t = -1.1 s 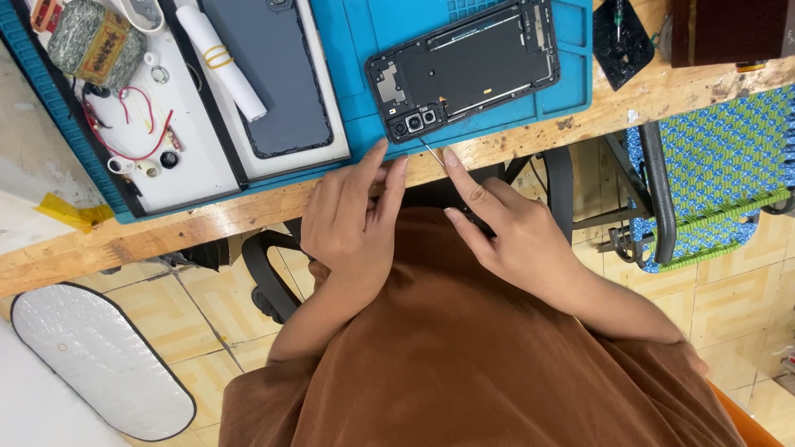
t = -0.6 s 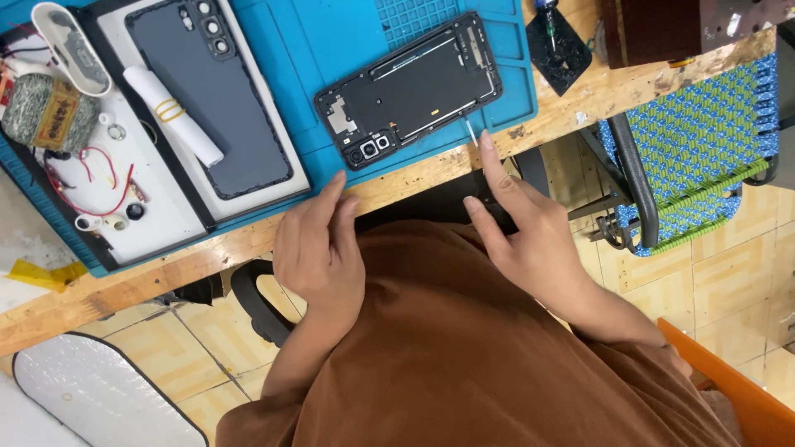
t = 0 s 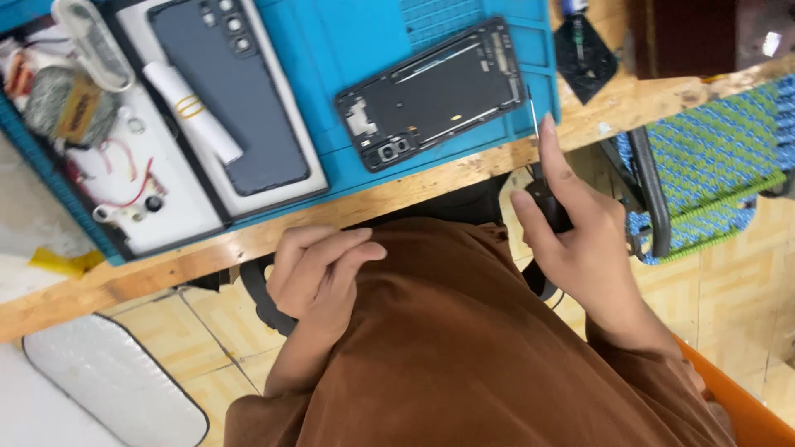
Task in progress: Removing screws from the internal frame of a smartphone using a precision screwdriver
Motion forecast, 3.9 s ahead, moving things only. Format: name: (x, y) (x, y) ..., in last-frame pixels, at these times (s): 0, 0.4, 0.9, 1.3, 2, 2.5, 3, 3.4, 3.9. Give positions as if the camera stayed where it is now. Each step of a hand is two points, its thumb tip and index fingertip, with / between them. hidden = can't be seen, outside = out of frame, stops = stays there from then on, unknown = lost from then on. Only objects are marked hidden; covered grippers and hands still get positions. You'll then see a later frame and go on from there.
black-handled precision screwdriver: (549, 206) (485, 316) (491, 328) (483, 330) (497, 204) (486, 212) (486, 211) (486, 211) (493, 270)
left hand: (374, 239)/(357, 233) (405, 329)/(407, 335) (385, 339)/(378, 342) (356, 342)/(347, 343) (378, 236)/(380, 222) (399, 229)/(373, 217) (394, 230)/(372, 220) (393, 232)/(374, 221) (366, 260)/(360, 259)
right hand: (516, 197)/(539, 129) (462, 328)/(411, 308) (472, 353)/(414, 328) (469, 351)/(410, 338) (486, 216)/(420, 154) (480, 224)/(417, 164) (484, 216)/(417, 161) (480, 213)/(415, 156) (478, 264)/(408, 214)

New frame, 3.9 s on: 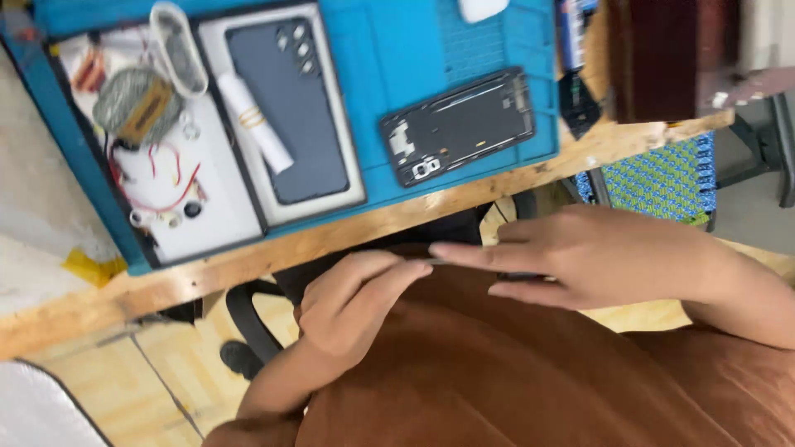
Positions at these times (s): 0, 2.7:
left hand: (413, 265)/(414, 261) (63, 336)/(38, 339)
right hand: (503, 272)/(445, 226) (486, 64)/(473, 12)

